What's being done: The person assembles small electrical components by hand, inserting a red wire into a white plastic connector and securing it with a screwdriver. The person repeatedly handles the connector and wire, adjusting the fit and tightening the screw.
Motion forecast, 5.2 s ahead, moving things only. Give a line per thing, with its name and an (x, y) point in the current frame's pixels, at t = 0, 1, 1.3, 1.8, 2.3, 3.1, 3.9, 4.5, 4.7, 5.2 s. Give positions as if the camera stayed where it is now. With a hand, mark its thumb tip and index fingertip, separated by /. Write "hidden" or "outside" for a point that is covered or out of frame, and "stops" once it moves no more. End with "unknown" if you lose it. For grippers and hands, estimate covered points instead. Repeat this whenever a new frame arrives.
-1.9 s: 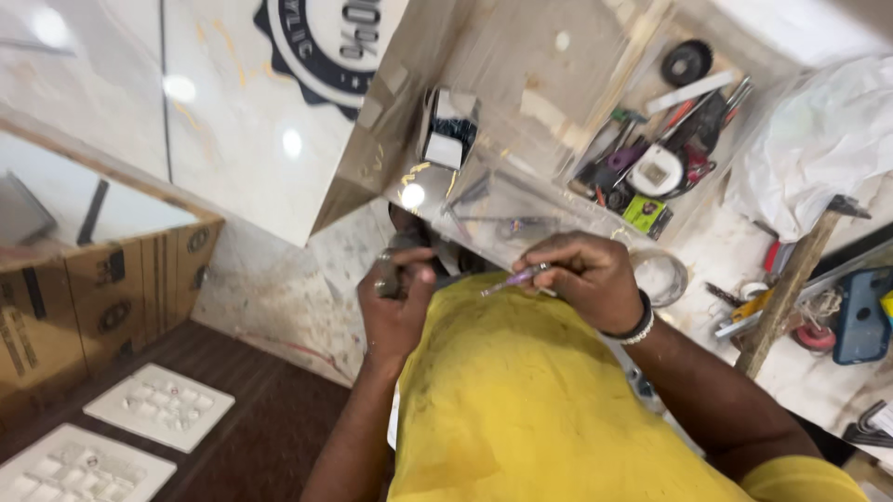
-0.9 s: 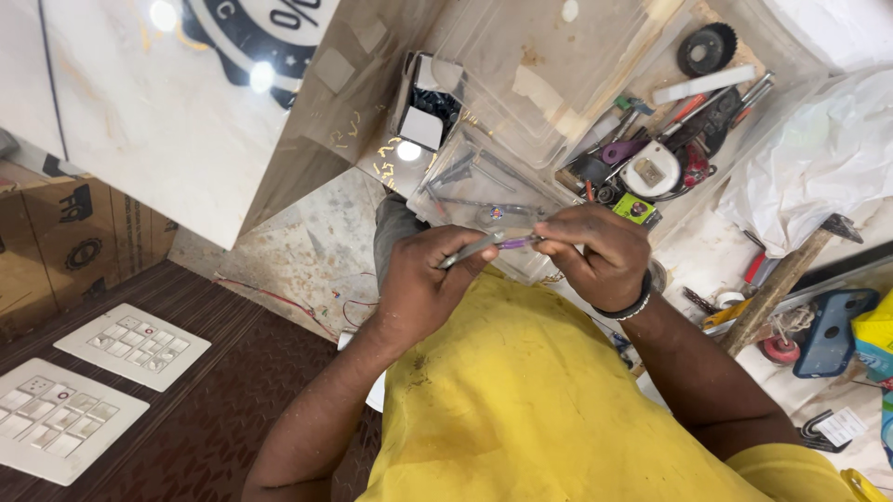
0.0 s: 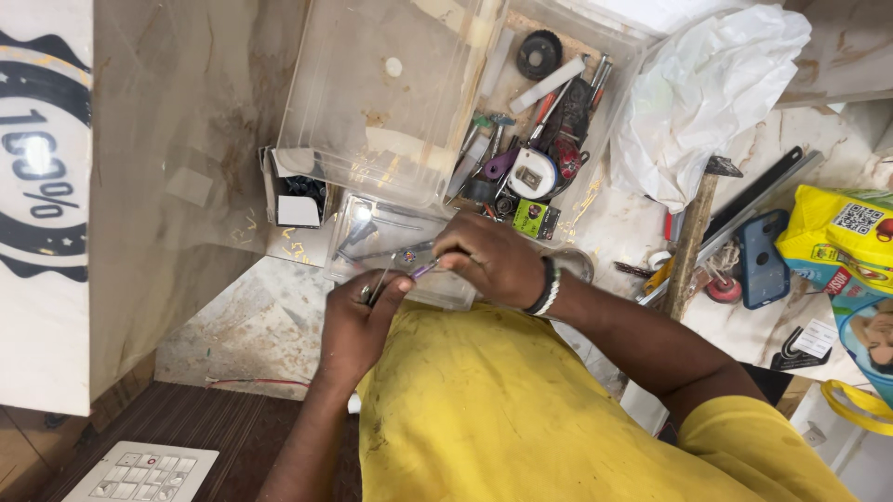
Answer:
flat steel spanners: (378, 284) (397, 262) (394, 254) (401, 248) (400, 244) (357, 246) (345, 261) (405, 289) (402, 381) (407, 242)
white plastic bit case with orange label: (547, 85) (550, 110) (566, 93) (590, 122) (434, 230) (400, 274) (405, 265) (406, 255) (423, 314) (429, 282)
left hand: (405, 284)/(405, 284) (411, 260)/(401, 251) (410, 253)/(403, 245) (423, 247)/(416, 237) (413, 243)/(395, 216) (373, 264)/(399, 246) (369, 273)/(382, 262) (424, 288)/(414, 249) (442, 322)/(427, 284) (419, 252)/(414, 225)
right hand: (444, 259)/(450, 250) (553, 127)/(567, 88) (569, 90)/(586, 85) (636, 89)/(632, 85) (461, 219)/(436, 217) (435, 295)/(438, 280) (447, 263)/(445, 251) (420, 238)/(412, 254) (441, 227)/(415, 239) (435, 286)/(415, 262)

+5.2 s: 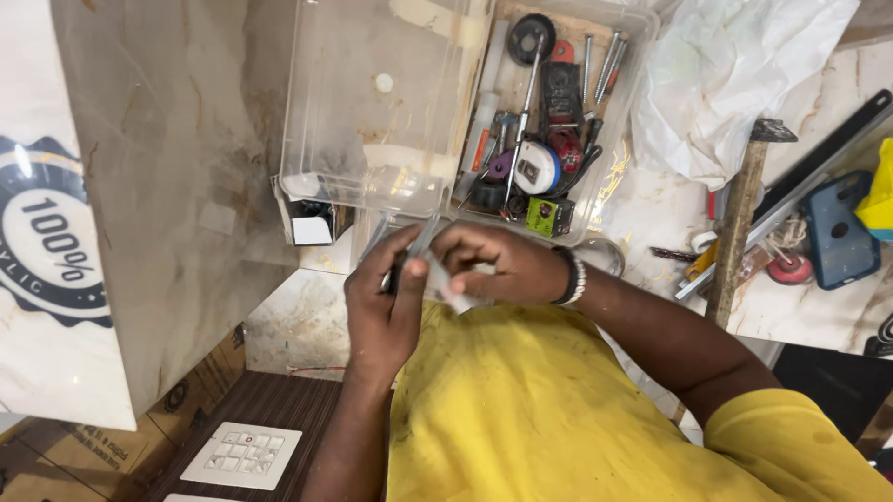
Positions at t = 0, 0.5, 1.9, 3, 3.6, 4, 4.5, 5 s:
flat steel spanners: (414, 248) (413, 234) (413, 244) (447, 246) (454, 253) (450, 244) (443, 250) (428, 256)
white plastic bit case with orange label: (445, 284) (612, 145) (509, 109) stops
small clear packet with orange label: (480, 149) (480, 149) (492, 174) (496, 228) (486, 239) (476, 247) (475, 245) (469, 250)
left hand: (426, 258)/(422, 230) (418, 238)/(426, 235) (433, 247)/(432, 245) (470, 262)/(467, 247) (466, 260)/(478, 258) (456, 254)/(473, 273) (480, 265)/(466, 245) (453, 247)/(462, 248)
right hand: (452, 288)/(433, 264) (553, 173)/(597, 117) (505, 220)/(494, 205) (510, 222)/(510, 222) (504, 238)/(498, 238) (499, 241)/(494, 245) (486, 246)/(484, 229) (487, 251)/(485, 232)

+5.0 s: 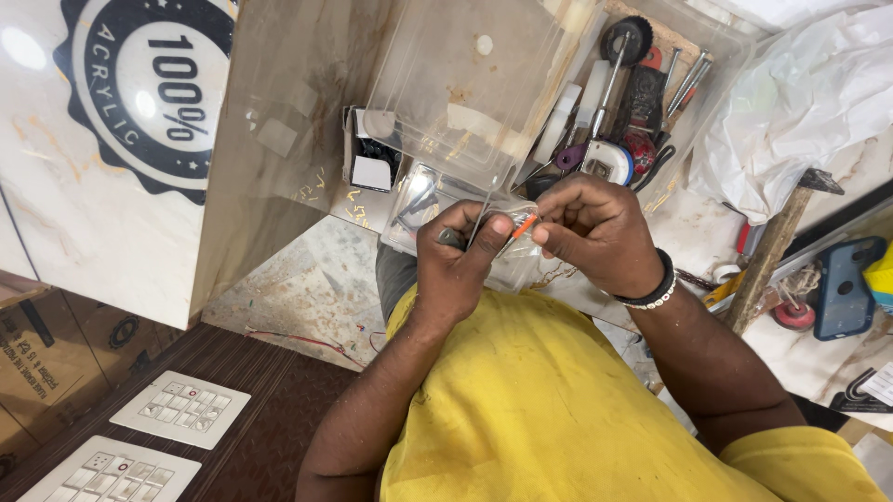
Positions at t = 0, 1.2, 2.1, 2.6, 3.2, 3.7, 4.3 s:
flat steel spanners: (474, 226) (447, 224) (469, 207) (448, 241) (448, 283) (443, 274) (454, 272)
white plastic bit case with orange label: (592, 96) (639, 101) (488, 202) (463, 240) (458, 290) (457, 283) (473, 290)
left hand: (506, 222)/(509, 226) (482, 227)/(476, 212) (495, 226)/(487, 214) (477, 256)/(470, 243) (468, 307)/(463, 295) (464, 293)/(467, 294) (478, 296)/(479, 297)
right hand: (538, 233)/(539, 214) (653, 84)/(644, 87) (531, 178)/(525, 159) (499, 215)/(496, 205) (487, 286)/(479, 278) (494, 280)/(487, 267) (512, 302)/(513, 290)

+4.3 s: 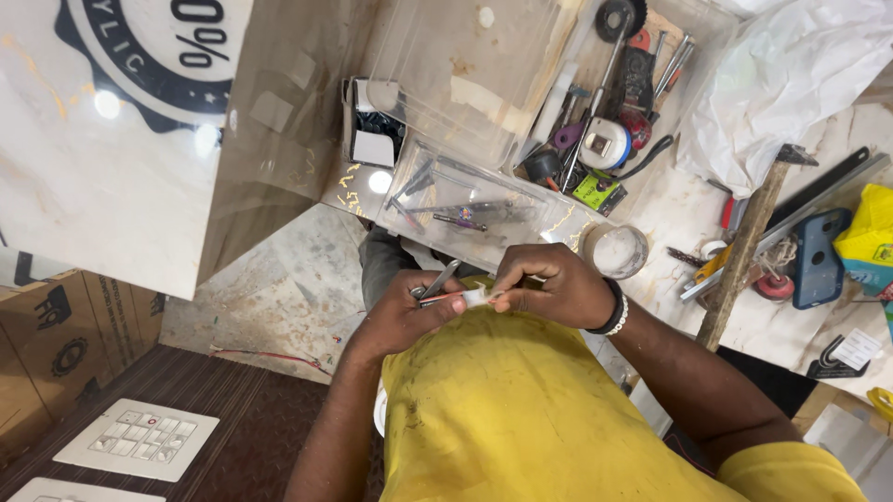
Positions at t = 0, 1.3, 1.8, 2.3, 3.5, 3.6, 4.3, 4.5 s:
flat steel spanners: (438, 282) (451, 295) (449, 280) (440, 269) (446, 299) (449, 299) (434, 273) (417, 258)
white plastic bit case with orange label: (458, 298) (455, 312) (461, 298) (460, 282) (458, 319) (459, 322) (459, 276) (436, 261)
left hand: (463, 304)/(463, 306) (470, 330)/(459, 332) (458, 300)/(466, 320) (451, 282)/(468, 301) (464, 330)/(465, 331) (460, 332)/(466, 334) (456, 283)/(465, 295) (435, 266)/(451, 277)
right hand: (497, 308)/(498, 296) (496, 319)/(494, 305) (482, 306)/(486, 287) (485, 287)/(482, 273) (495, 318)/(476, 315) (492, 326)/(476, 320) (486, 280)/(473, 268) (479, 298)/(467, 263)

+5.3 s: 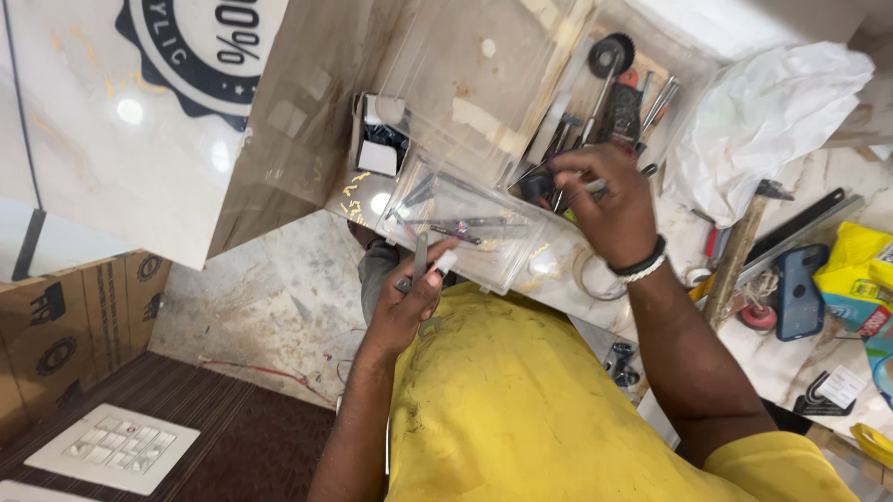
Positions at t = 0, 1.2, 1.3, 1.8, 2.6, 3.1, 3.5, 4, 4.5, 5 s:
flat steel spanners: (419, 261) (439, 196) (437, 197) (418, 223) (353, 268) (407, 243) (361, 248) (393, 265) (406, 278) (418, 277)
white plastic bit case with orange label: (441, 266) (457, 213) (455, 213) (437, 243) (373, 290) (438, 252) (418, 259) (395, 283) (409, 297) (420, 299)
left hand: (438, 274)/(452, 244) (458, 219)/(468, 196) (455, 221)/(466, 199) (428, 245)/(453, 229) (357, 287)/(388, 285) (432, 258)/(437, 255) (381, 257)/(400, 257) (420, 282)/(417, 288) (429, 304)/(425, 296) (441, 306)/(425, 301)
right hand: (558, 177)/(558, 161) (550, 164)/(544, 122) (538, 173)/(531, 129) (572, 108)/(568, 74) (590, 101)/(600, 74) (454, 255)/(443, 234) (444, 266)/(431, 247) (423, 318)/(403, 231) (480, 295)/(425, 185) (512, 243)/(424, 184)

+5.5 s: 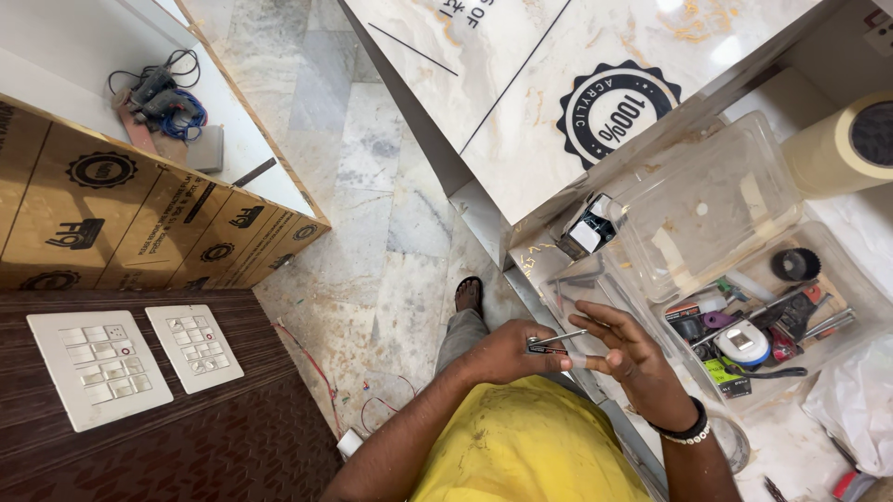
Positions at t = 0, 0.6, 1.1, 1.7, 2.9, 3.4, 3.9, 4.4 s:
flat steel spanners: (558, 337) (532, 311) (526, 303) (513, 300) (499, 308) (540, 363) (526, 349) (502, 300)
white plastic bit case with orange label: (561, 356) (560, 328) (559, 315) (549, 325) (614, 334) (747, 314) (773, 302) (773, 302)
left hand: (568, 368)/(558, 362) (559, 337)/(553, 328) (556, 320)/(550, 312) (543, 309)/(517, 321) (493, 276)/(519, 284) (545, 387)/(566, 391) (529, 360)/(555, 339) (523, 311)/(530, 309)
right hand: (617, 354)/(588, 308) (619, 348)/(596, 309) (626, 337)/(603, 305) (599, 350)/(602, 313) (646, 326)/(627, 337) (751, 322)/(762, 319) (796, 357)/(843, 327) outside

